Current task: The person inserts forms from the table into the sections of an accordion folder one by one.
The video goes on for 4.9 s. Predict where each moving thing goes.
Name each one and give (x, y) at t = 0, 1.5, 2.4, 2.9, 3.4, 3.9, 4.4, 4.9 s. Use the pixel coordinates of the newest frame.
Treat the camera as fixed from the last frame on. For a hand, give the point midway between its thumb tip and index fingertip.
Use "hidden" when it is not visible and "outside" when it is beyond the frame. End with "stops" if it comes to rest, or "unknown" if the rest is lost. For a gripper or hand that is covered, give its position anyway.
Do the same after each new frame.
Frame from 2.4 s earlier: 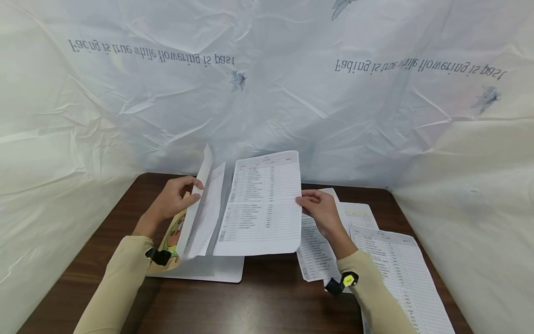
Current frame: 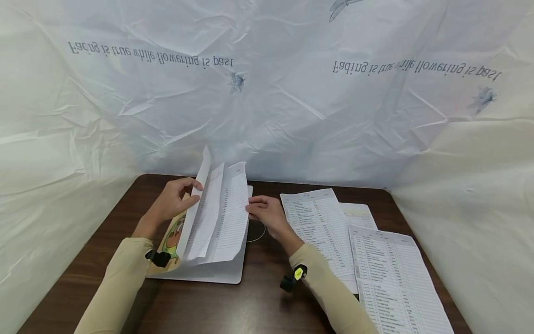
right hand: (247, 205) (223, 210) (242, 201) (286, 197) (332, 208) (374, 225) (411, 247) (425, 262)

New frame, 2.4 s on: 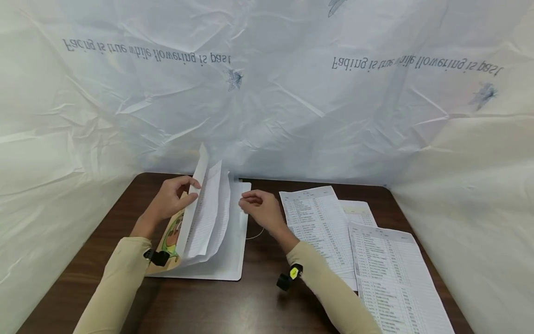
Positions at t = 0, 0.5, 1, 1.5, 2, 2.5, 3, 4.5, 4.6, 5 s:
printed paper form: (395, 280) (395, 280) (395, 280) (395, 280) (395, 280) (395, 280) (395, 279) (394, 277) (393, 276) (391, 269)
right hand: (241, 200) (286, 195) (331, 206) (373, 223) (411, 245) (425, 260) (430, 270) (436, 273) (436, 271) (436, 261)

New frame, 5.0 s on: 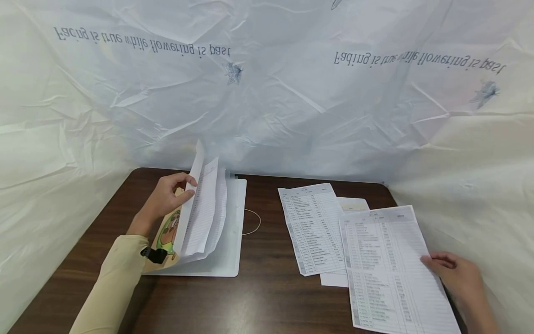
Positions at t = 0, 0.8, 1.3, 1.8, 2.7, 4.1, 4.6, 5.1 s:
printed paper form: (390, 267) (379, 240) (359, 229) (335, 218) (294, 209) (266, 209) (267, 205) (267, 204)
right hand: (433, 259) (419, 235) (399, 225) (373, 214) (330, 204) (297, 199) stops

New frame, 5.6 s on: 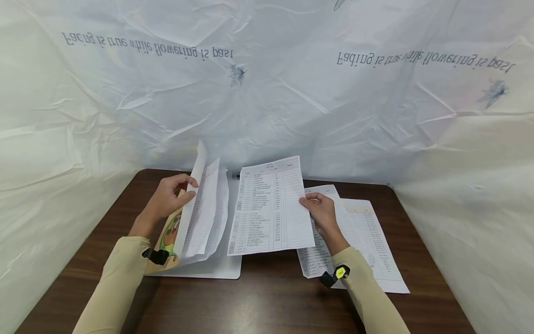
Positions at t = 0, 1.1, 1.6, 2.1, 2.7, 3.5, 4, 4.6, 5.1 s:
printed paper form: (271, 206) (264, 208) (262, 207) (255, 207) (248, 211) (241, 214) (236, 218) (233, 218) (230, 219)
right hand: (304, 200) (295, 196) (292, 195) (286, 197) (277, 201) (267, 203) (260, 208) (250, 208) (241, 210)

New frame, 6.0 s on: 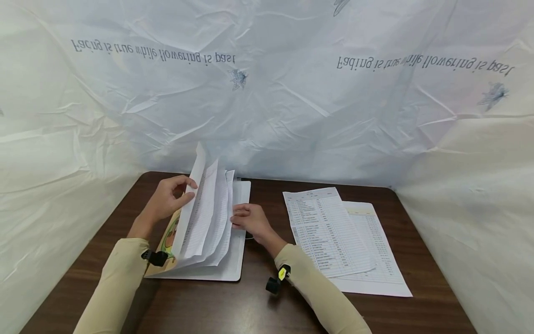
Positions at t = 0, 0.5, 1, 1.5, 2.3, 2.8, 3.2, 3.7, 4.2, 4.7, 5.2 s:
right hand: (231, 215) (227, 216) (235, 214) (274, 200) (341, 208) (351, 215) (350, 219) (351, 220) (352, 221) (356, 224) (358, 223)

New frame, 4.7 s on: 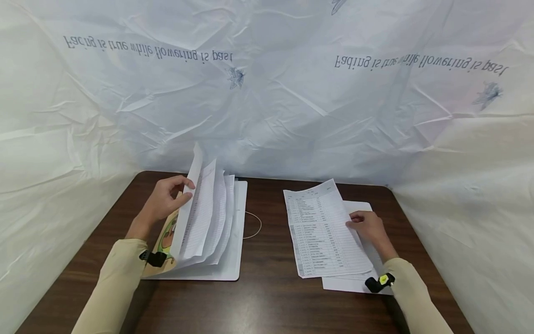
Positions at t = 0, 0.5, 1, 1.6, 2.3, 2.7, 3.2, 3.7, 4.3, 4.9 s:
printed paper form: (324, 229) (322, 227) (322, 221) (309, 212) (287, 213) (283, 214) (277, 218) (274, 220) (269, 220) (260, 218)
right hand: (353, 223) (355, 223) (356, 218) (342, 213) (321, 215) (317, 215) (311, 217) (307, 218) (303, 217) (292, 215)

